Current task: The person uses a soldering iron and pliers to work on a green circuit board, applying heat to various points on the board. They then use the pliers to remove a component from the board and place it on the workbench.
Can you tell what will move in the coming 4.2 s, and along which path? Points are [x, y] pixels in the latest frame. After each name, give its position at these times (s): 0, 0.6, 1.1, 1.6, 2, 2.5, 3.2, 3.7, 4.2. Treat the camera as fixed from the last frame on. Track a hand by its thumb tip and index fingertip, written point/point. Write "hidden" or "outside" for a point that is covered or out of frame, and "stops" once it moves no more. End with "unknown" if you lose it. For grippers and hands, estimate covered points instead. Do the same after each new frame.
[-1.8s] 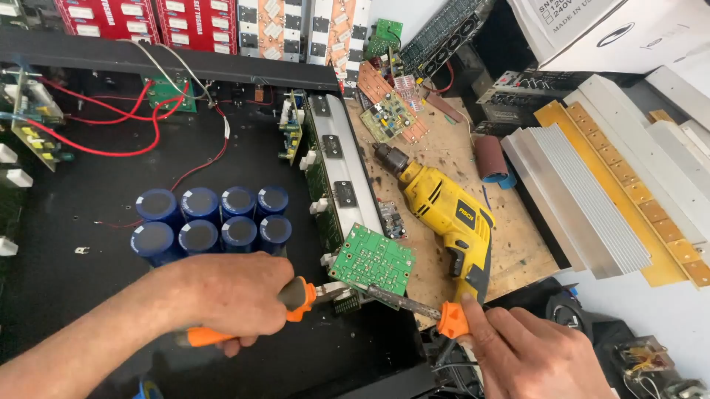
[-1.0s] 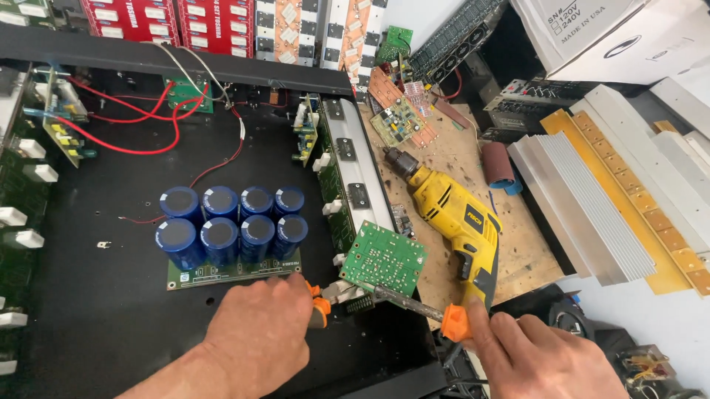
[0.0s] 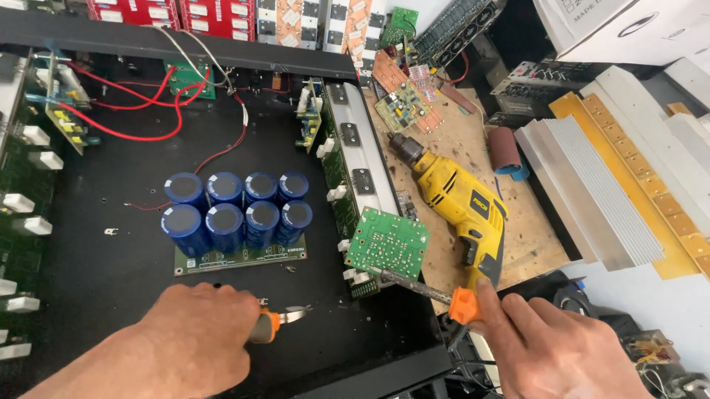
small green circuit board: [387, 245] [386, 250] [406, 221] [414, 233] [408, 222] [401, 220] [401, 217] [399, 222] [397, 230]
orange-handled soldering iron: [464, 305] [422, 199] [452, 187] [445, 196] [458, 194] [461, 198] [469, 198] [468, 196] [465, 190]
orange-handled pliers: [266, 325] [270, 304] [288, 274] [373, 300] [355, 287] [345, 268] [340, 272] [346, 277] [346, 279]
left hand: [233, 358]/[251, 332] [215, 319]/[230, 286] [237, 316]/[281, 297] [347, 336]/[368, 320] [320, 324]/[336, 302] [320, 259]/[312, 246] [293, 302]/[315, 274] [300, 291]/[322, 268] [296, 292]/[320, 276]
right hand: [480, 318]/[486, 283] [405, 225]/[446, 238] [425, 218]/[421, 212] [424, 228]/[425, 226] [423, 221]/[430, 221] [422, 222]/[428, 224] [425, 218]/[430, 221] [422, 215]/[424, 222] [419, 209]/[420, 214]

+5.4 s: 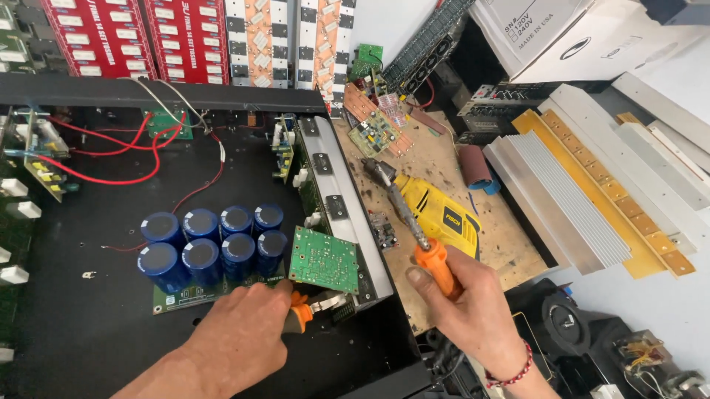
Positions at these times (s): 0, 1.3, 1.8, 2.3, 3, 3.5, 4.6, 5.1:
orange-handled soldering iron: [430, 256] [436, 315] [434, 308] [432, 304] [430, 308] [430, 309] [432, 307] [426, 309]
left hand: [262, 340]/[283, 314] [260, 347]/[276, 331] [265, 351]/[277, 335] [259, 351]/[271, 342] [268, 357]/[277, 343] [263, 351]/[274, 337] [251, 305]/[264, 297] [249, 324]/[270, 313]
right hand: [411, 272]/[443, 293] [453, 330]/[448, 296] [444, 320]/[443, 289] [442, 316]/[441, 287] [439, 319]/[439, 292] [441, 320]/[439, 290] [447, 320]/[440, 287] [441, 324]/[436, 289]

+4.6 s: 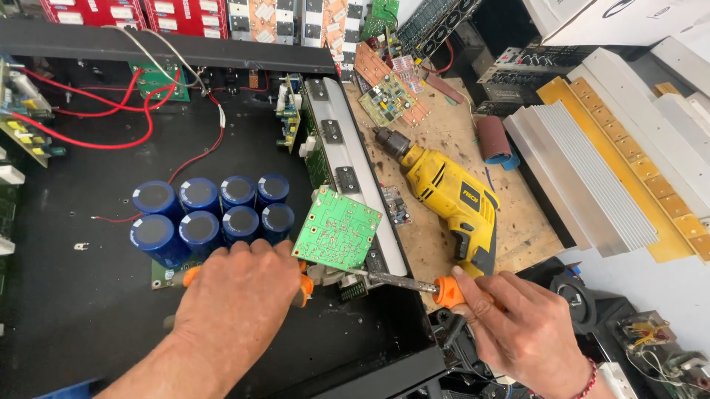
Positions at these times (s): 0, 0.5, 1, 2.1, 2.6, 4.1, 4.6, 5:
small green circuit board: [336, 231] [328, 234] [329, 232] [327, 239] [345, 241] stops
orange-handled soldering iron: [447, 292] [439, 293] [440, 292] [461, 241] [396, 189] [406, 185] stops
orange-handled pliers: [303, 286] [298, 292] [298, 289] [295, 298] [310, 299] [314, 300] [315, 304] [320, 311]
left hand: [250, 283]/[265, 275] [248, 303]/[271, 292] [249, 303]/[272, 287] [247, 321]/[263, 311] [261, 326]/[292, 292] [275, 331]/[294, 322] [284, 328]/[317, 298] [280, 336]/[305, 326]
right hand: [463, 306]/[457, 270] [455, 310]/[452, 273] [459, 305]/[449, 269] [435, 268]/[452, 266] [369, 229]/[387, 231] [372, 227]/[385, 238] [371, 229]/[383, 237] [371, 227]/[375, 233]

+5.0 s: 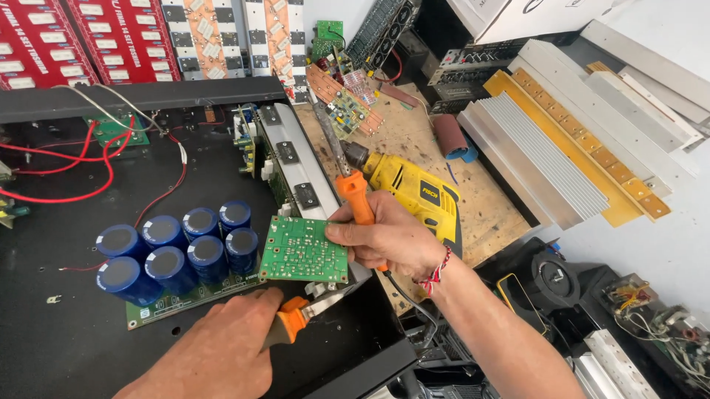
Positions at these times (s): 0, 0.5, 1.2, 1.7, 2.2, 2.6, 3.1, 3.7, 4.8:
orange-handled soldering iron: [352, 187] [351, 191] [359, 189] [408, 218] [428, 281] [425, 284] [421, 271] [414, 258] [416, 266]
orange-handled pliers: [291, 320] [286, 316] [278, 307] [284, 304] [291, 303] stops
left hand: [254, 349]/[279, 336] [253, 344]/[284, 327] [239, 328]/[248, 306] [242, 330]/[257, 321] [247, 328]/[266, 315] [244, 326]/[262, 323] [242, 327]/[260, 319] stops
right hand: [326, 234]/[332, 239] [324, 237]/[334, 242] [331, 237]/[342, 241] [393, 246]/[412, 258] [444, 292]/[431, 255] [443, 299]/[427, 254] [440, 281]/[419, 247] [430, 265]/[408, 234] [435, 274]/[411, 240]

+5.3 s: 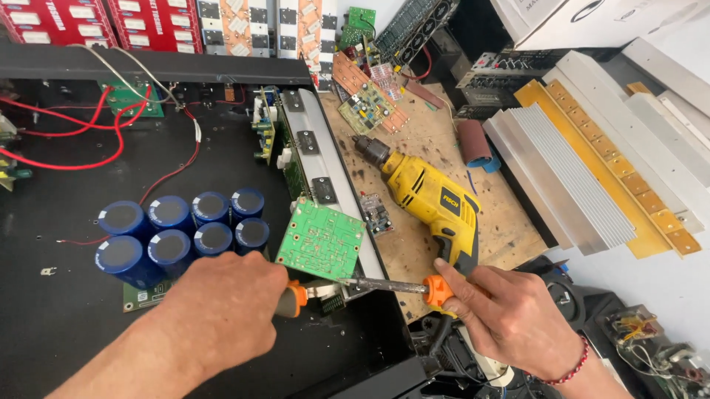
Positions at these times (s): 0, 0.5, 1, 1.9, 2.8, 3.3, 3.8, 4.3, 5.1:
small green circuit board: [321, 241] [325, 241] [320, 241] [330, 254] [303, 268] [285, 287] [276, 295] stops
orange-handled soldering iron: [437, 290] [435, 297] [434, 296] [380, 188] [433, 214] [455, 275] [417, 340] [413, 343] [413, 337]
orange-handled pliers: [293, 298] [287, 294] [285, 299] [297, 307] [279, 329] [255, 335] [245, 346] [252, 348] [253, 346]
left hand: [246, 320]/[260, 308] [241, 302]/[255, 294] [254, 326]/[257, 317] [251, 327]/[269, 305] [241, 366]/[254, 333] [190, 355]/[218, 339] [200, 370]/[221, 345] [201, 370]/[219, 353] [209, 369]/[220, 356]
right hand: [459, 301]/[438, 261] [453, 308]/[436, 267] [447, 305]/[432, 269] [357, 232]/[372, 236] [416, 240]/[438, 249] [463, 303]/[455, 257] [431, 359]/[429, 316] [429, 357]/[421, 315] [422, 352]/[423, 313]

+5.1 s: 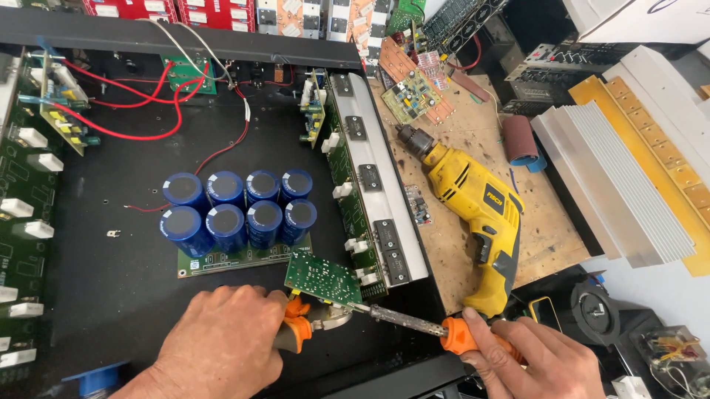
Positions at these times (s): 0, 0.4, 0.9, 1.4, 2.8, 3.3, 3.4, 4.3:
small green circuit board: [324, 278] [324, 275] [332, 265] [296, 323] [271, 323] [255, 350] [255, 351] [341, 283]
orange-handled soldering iron: [457, 335] [457, 330] [460, 319] [484, 313] [240, 291] [238, 306] [239, 309] [405, 190]
orange-handled pliers: [296, 326] [296, 320] [307, 312] [311, 269] outside outside outside [185, 364]
left hand: [256, 343]/[265, 332] [255, 339]/[266, 324] [266, 332]/[273, 322] [276, 295]/[278, 269] outside outside/[84, 344] outside/[70, 345] [201, 388]/[201, 337]
right hand: [465, 350]/[469, 312] [466, 345]/[470, 308] [473, 331]/[470, 295] [491, 328]/[493, 292] [260, 310]/[258, 278] [241, 341]/[264, 289] [242, 347]/[262, 288] [364, 250]/[398, 267]

